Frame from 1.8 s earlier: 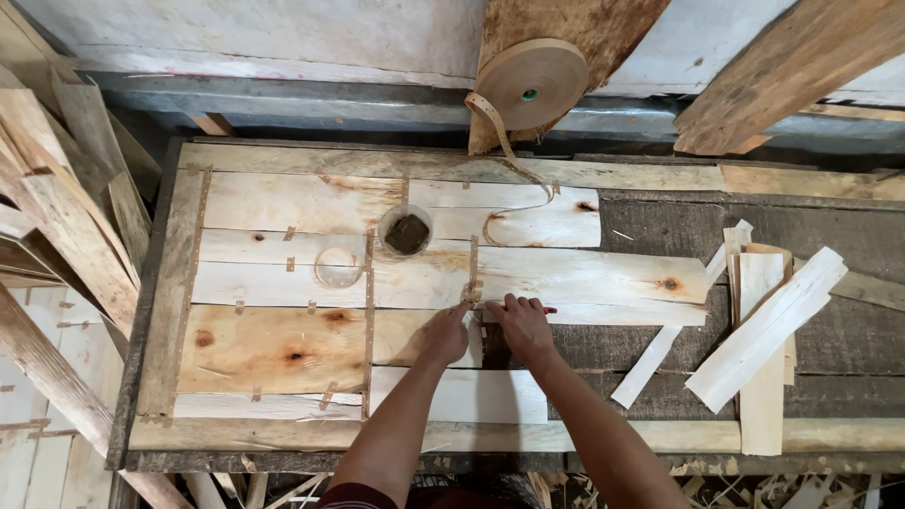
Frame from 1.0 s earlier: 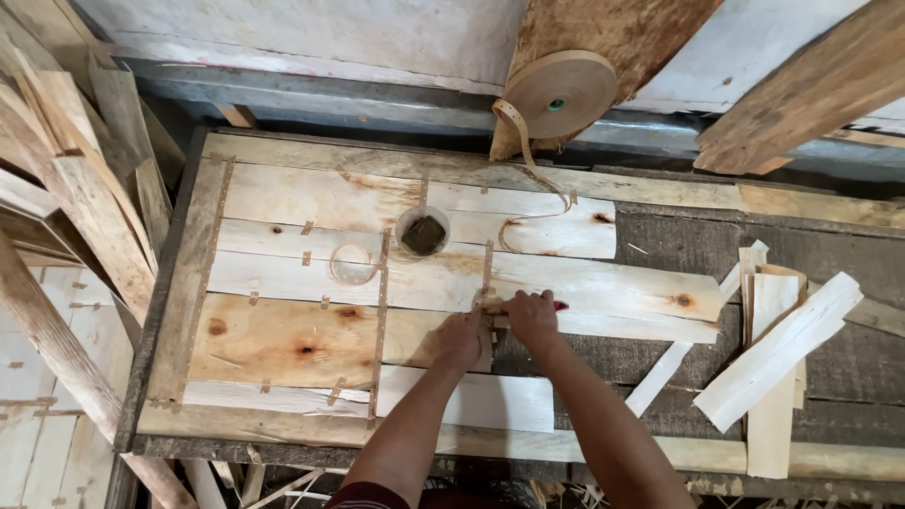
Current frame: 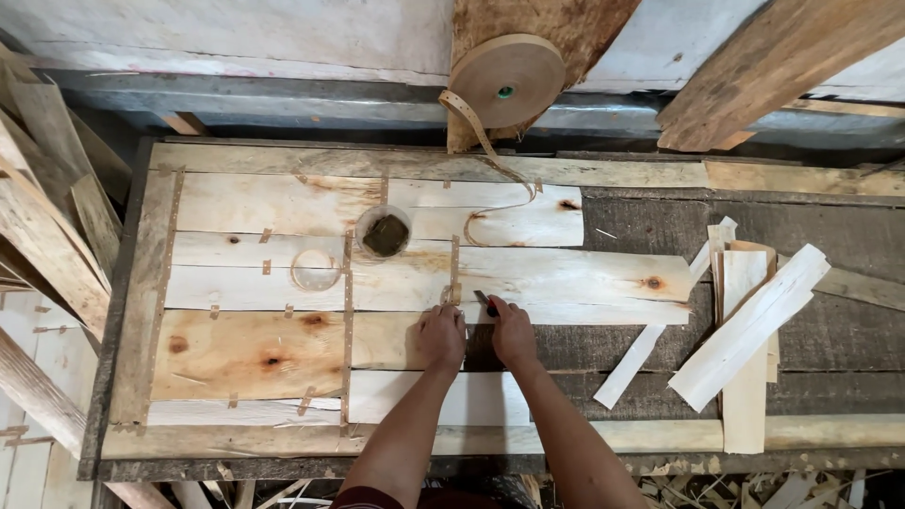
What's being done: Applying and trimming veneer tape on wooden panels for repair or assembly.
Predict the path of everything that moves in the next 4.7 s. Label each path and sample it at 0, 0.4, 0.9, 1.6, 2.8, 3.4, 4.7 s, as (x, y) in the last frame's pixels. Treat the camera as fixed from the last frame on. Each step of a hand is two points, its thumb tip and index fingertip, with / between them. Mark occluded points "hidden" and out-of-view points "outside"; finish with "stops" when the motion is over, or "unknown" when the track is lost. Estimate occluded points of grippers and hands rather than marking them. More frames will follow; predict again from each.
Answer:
red utility knife: (488, 304) (488, 311) (492, 314) (467, 342) (538, 325) stops
left hand: (461, 318)/(457, 315) (458, 324)/(453, 317) (438, 332)/(436, 311) (426, 354)/(422, 350) (431, 305)/(431, 276) (430, 297)/(433, 277) (397, 289)/(426, 276)
right hand: (499, 316)/(493, 296) (499, 323)/(493, 302) (499, 326)/(497, 303) (468, 348)/(470, 337) (481, 295)/(474, 272) (465, 279)/(467, 275) (398, 263)/(392, 243)

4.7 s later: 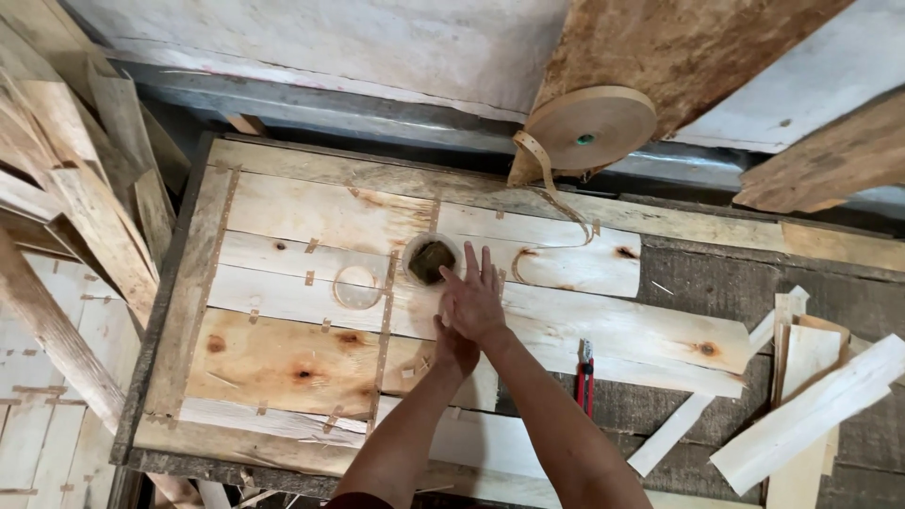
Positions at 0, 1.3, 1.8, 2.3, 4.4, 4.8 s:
left hand: (439, 312)/(470, 301) (474, 330)/(495, 304) (474, 337)/(484, 309) (472, 335)/(494, 298) (488, 322)/(488, 290) (484, 327)/(495, 293)
right hand: (446, 293)/(443, 270) (493, 333)/(506, 302) (498, 298)/(514, 270) (506, 310)/(527, 270) (464, 283)/(454, 267) (517, 302)/(508, 287)

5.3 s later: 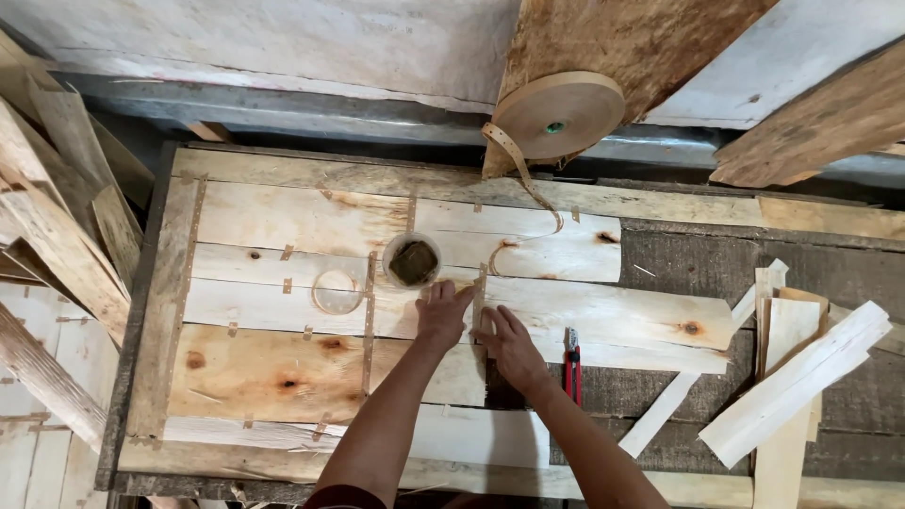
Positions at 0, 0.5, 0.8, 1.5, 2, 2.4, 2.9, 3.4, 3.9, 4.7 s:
right hand: (498, 343)/(474, 328) (499, 336)/(477, 314) (501, 324)/(484, 293) (501, 344)/(485, 335) (489, 308)/(501, 306) (486, 315)/(500, 307) (485, 309)/(500, 303) stops

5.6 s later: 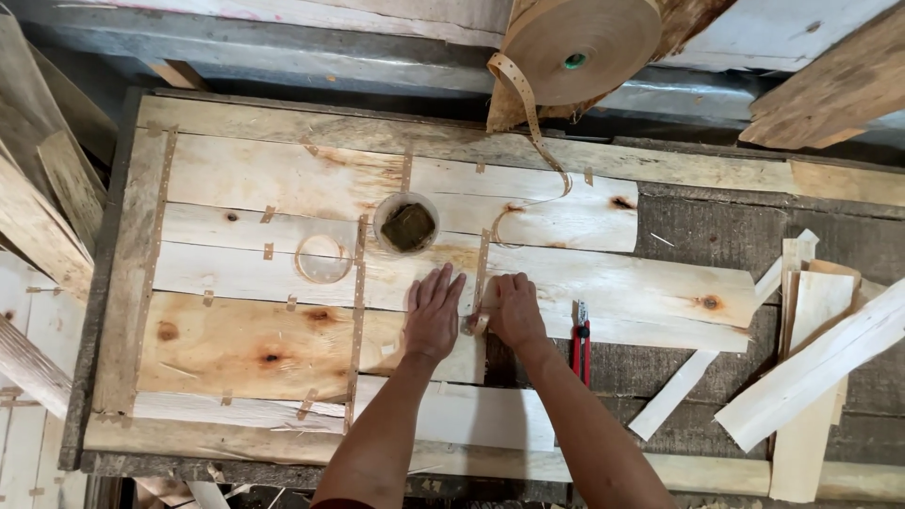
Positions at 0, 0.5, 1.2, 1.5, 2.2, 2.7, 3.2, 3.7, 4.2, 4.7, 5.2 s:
piece of brown veneer tape: (478, 322) (470, 344) stops
left hand: (453, 307)/(461, 274) (453, 307)/(460, 275) (453, 310)/(460, 275) (453, 309)/(460, 276) (453, 310)/(461, 277) (453, 306)/(459, 275) (452, 306)/(460, 275) (457, 307)/(459, 282) (472, 349)/(452, 360) (473, 350)/(459, 364) (475, 349)/(469, 350)
right hand: (471, 320)/(495, 284) (480, 315)/(500, 290) (472, 328)/(493, 283) (470, 318)/(493, 282) (478, 283)/(493, 292) (468, 299)/(493, 289) (466, 336)/(489, 286) (467, 336)/(491, 288) (465, 332)/(492, 282) (463, 325)/(487, 283) (465, 322)/(488, 282)

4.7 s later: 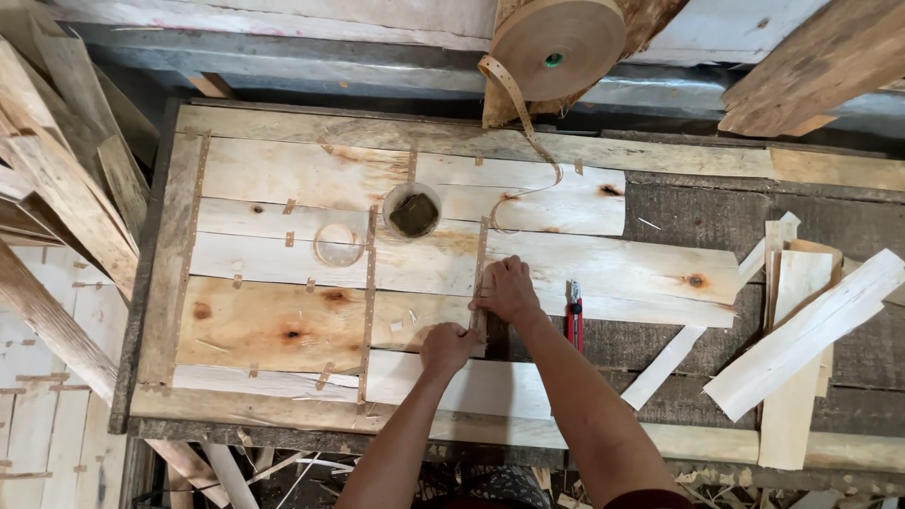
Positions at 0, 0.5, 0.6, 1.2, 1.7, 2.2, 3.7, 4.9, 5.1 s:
red utility knife: (574, 315) (574, 315) (574, 315) (574, 315) (574, 315) (566, 289) (488, 347) (482, 337) (478, 336)
piece of brown veneer tape: (472, 328) (476, 327) (479, 325) (456, 318) (437, 312) (455, 328) (463, 338) stops
left hand: (479, 331)/(466, 345) (481, 331)/(476, 333) (483, 328)/(477, 327) (507, 337)/(503, 341) (452, 325)/(437, 317) (458, 332)/(451, 309) (472, 341)/(460, 318) stops
right hand: (470, 309)/(492, 271) (471, 307)/(493, 270) (470, 305)/(491, 269) (472, 302)/(495, 265) (476, 283)/(491, 268) (546, 290)/(564, 280) (491, 359)/(498, 329) (483, 355)/(491, 321) (482, 355)/(488, 323)

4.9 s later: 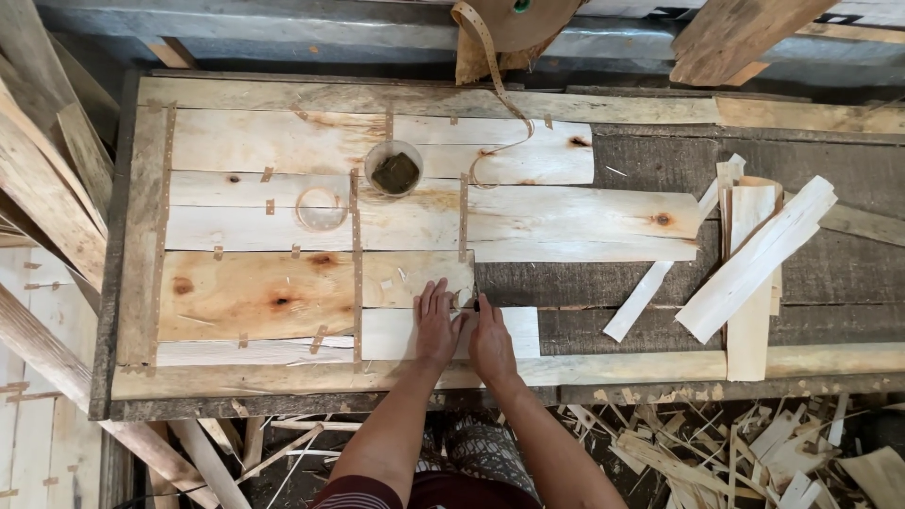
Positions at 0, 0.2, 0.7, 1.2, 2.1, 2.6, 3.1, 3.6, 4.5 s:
red utility knife: (479, 308) (476, 308) (483, 314) (518, 291) (523, 235) stops
left hand: (463, 315)/(452, 295) (462, 314)/(452, 295) (465, 316)/(451, 295) (463, 316)/(449, 297) (472, 338)/(452, 293) (472, 337)/(453, 295) (472, 335)/(453, 296) (467, 351)/(448, 302) (461, 339)/(449, 307)
right hand: (481, 327)/(485, 294) (479, 327)/(482, 296) (487, 333)/(489, 303) (520, 303)/(530, 280) (527, 315)/(536, 302) (526, 315)/(534, 301) (498, 353)/(523, 334) (499, 351)/(526, 326) (519, 326)/(535, 316)

